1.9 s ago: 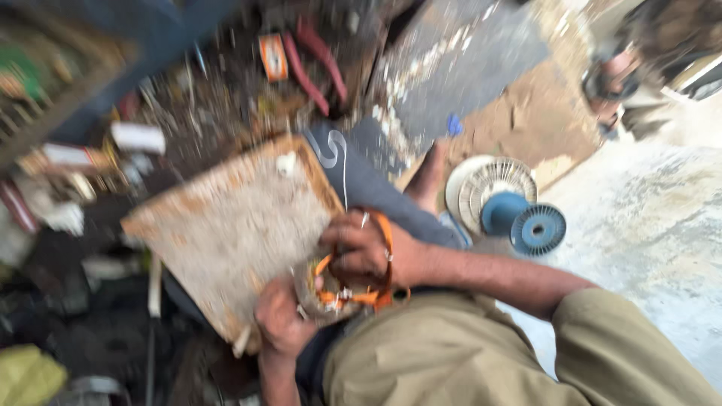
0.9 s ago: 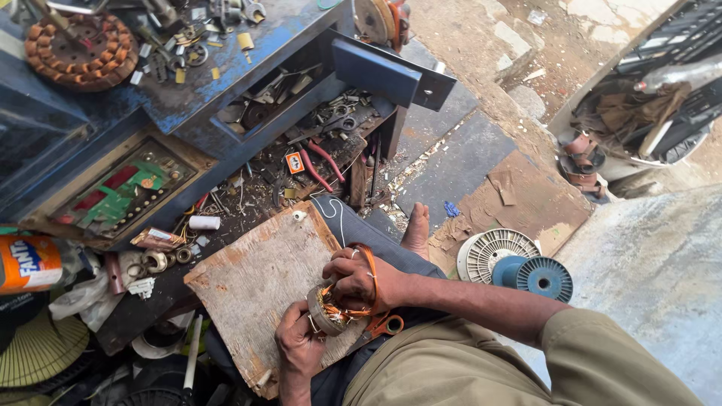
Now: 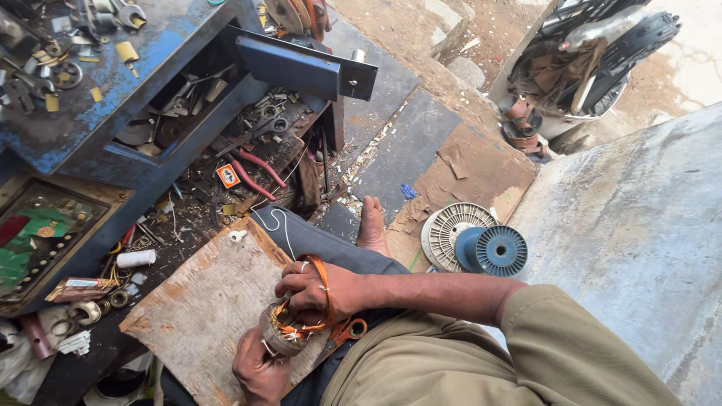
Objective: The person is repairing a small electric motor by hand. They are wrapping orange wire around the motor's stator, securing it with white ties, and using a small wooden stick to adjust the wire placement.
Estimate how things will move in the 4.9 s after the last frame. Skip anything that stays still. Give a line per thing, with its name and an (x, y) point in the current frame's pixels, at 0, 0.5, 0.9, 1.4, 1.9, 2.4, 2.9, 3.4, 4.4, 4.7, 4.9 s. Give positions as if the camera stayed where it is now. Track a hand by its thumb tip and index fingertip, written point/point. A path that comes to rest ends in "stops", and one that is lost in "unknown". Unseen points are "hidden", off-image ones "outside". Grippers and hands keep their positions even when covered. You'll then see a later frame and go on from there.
motor stator with orange wire coils: (285, 327) (289, 324) (284, 316) (282, 305) (282, 318) (284, 319) (342, 326) (277, 295) outside outside outside
left hand: (283, 337)/(272, 326) (287, 338)/(283, 325) (285, 327)/(276, 318) (278, 313)/(271, 305) (278, 321)/(273, 312) (302, 329)/(292, 320) (332, 331)/(333, 326) (278, 308)/(277, 299) outside outside outside
right hand: (303, 323)/(299, 311) (305, 323)/(296, 315) (306, 318)/(300, 304) (301, 302)/(294, 293) (307, 315)/(291, 306) (314, 313)/(303, 306) (367, 329)/(363, 319) (307, 292)/(296, 288) outside outside outside

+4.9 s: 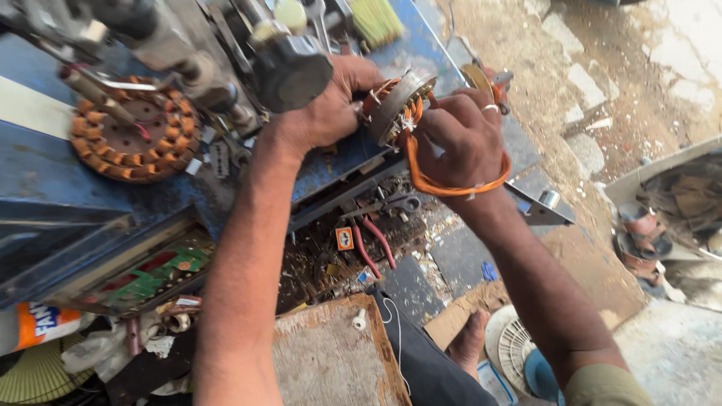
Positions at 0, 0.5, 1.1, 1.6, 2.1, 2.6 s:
motor stator with orange wire coils: (398, 107) (399, 110) (402, 100) (379, 108) (381, 104) (367, 111)
left hand: (384, 105)/(391, 95) (375, 101)/(389, 97) (373, 92)/(378, 93) (362, 109)/(376, 104) (374, 112)/(370, 92) (358, 126)/(366, 116)
right hand: (411, 131)/(419, 120) (402, 125)/(410, 114) (408, 124)/(421, 117) (380, 128)/(388, 118) (380, 135)/(388, 120) (373, 136)/(372, 119)

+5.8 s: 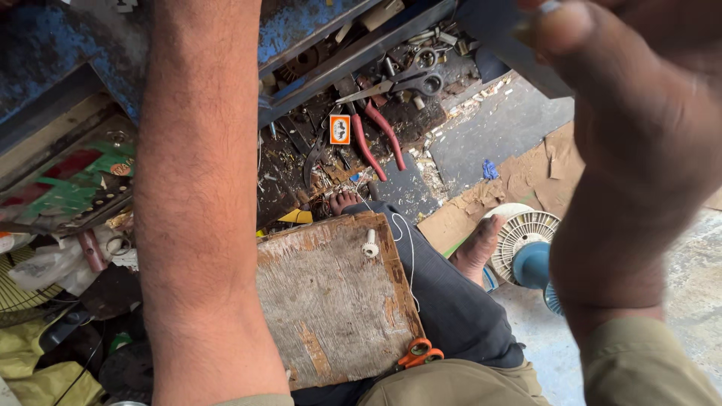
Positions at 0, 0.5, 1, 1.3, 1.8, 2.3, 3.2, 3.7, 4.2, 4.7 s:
motor stator with orange wire coils: hidden hidden hidden (480, 267) (402, 277) (417, 329) stops
orange-handled scissors: (414, 356) (414, 356) (414, 356) (414, 356) (414, 356) (414, 356) (443, 334) (460, 367) outside (453, 383)
small yellow insulation paper piece: hidden hidden hidden hidden (441, 356) (439, 363) (431, 339) (445, 338) (437, 326) (433, 332)
right hand: (536, 55)/(535, 58) (610, 10)/(601, 15) outside outside/(599, 402) (450, 347)/(447, 341) (450, 334)/(440, 329) (441, 375)/(420, 353) (453, 368)/(426, 343) outside/(467, 362) (463, 385)/(443, 338)

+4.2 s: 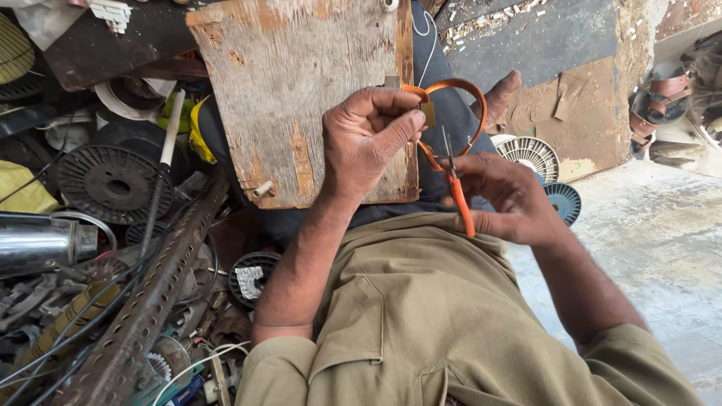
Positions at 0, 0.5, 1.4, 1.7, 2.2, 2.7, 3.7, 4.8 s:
orange-handled scissors: (456, 189) (432, 173) (470, 173) (456, 171) (458, 169) (476, 168) (451, 212) (451, 212)
small yellow insulation paper piece: (428, 114) (423, 116) (425, 129) (424, 130) (427, 131) (427, 130) (427, 113) (437, 115)
left hand: (416, 118)/(412, 105) (414, 119)/(408, 105) (420, 129)/(417, 99) (423, 133)/(414, 99) (426, 130)/(413, 100) (421, 130)/(419, 96) (421, 120)/(426, 103) (430, 123)/(433, 108)
right hand: (458, 219)/(447, 167) (436, 195)/(427, 146) (476, 197)/(462, 146) (469, 197)/(451, 148) (466, 198)/(449, 149) (474, 195)/(456, 156) (435, 127)/(443, 115) (447, 121)/(450, 113)

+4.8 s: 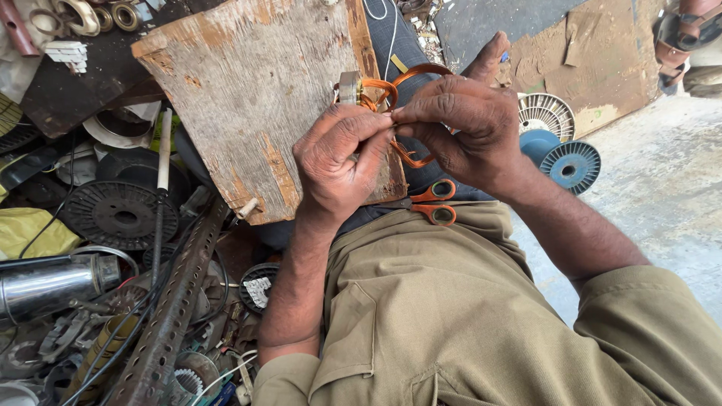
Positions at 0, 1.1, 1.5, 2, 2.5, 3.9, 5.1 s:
motor stator with orange wire coils: (354, 99) (342, 125) (336, 126) (339, 127) (341, 122) (338, 131) (347, 114)
small yellow insulation paper piece: (391, 120) (362, 122) (357, 123) (359, 126) hidden hidden hidden
left hand: (387, 128)/(383, 116) (348, 160)/(336, 144) (343, 161)/(329, 144) (351, 156)/(336, 139) (360, 148)/(343, 110) (362, 149)/(342, 113) (315, 138)/(314, 102)
right hand: (406, 123)/(405, 116) (381, 144)/(378, 121) (366, 154)/(367, 126) (375, 157)/(369, 126) (367, 156)/(367, 127) (374, 165)/(352, 143) (370, 99)/(375, 80)

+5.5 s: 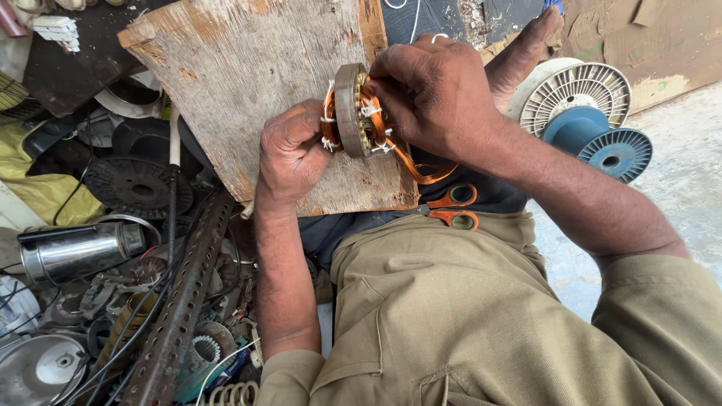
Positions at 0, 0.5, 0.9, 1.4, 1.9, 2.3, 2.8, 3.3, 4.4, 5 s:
motor stator with orange wire coils: (354, 111) (336, 107) (334, 102) (333, 112) (329, 101) (328, 105) (331, 103) (337, 108) (359, 128) (363, 123)
left hand: (341, 135)/(348, 122) (323, 124)/(325, 100) (325, 122)/(319, 84) (347, 133)/(338, 107) (348, 123)/(342, 106) (349, 124)/(340, 106) (346, 115)/(344, 107) (351, 118)/(348, 106) (333, 120)/(349, 110) (334, 119)/(348, 105)
right hand: (374, 88)/(381, 76) (379, 103)/(378, 79) (411, 133)/(385, 120) (403, 132)/(378, 119) (387, 117)/(364, 107) (412, 111)/(384, 102) (392, 99)/(366, 82) (368, 87)/(344, 47) (400, 143)/(388, 117) (389, 172)/(383, 150)

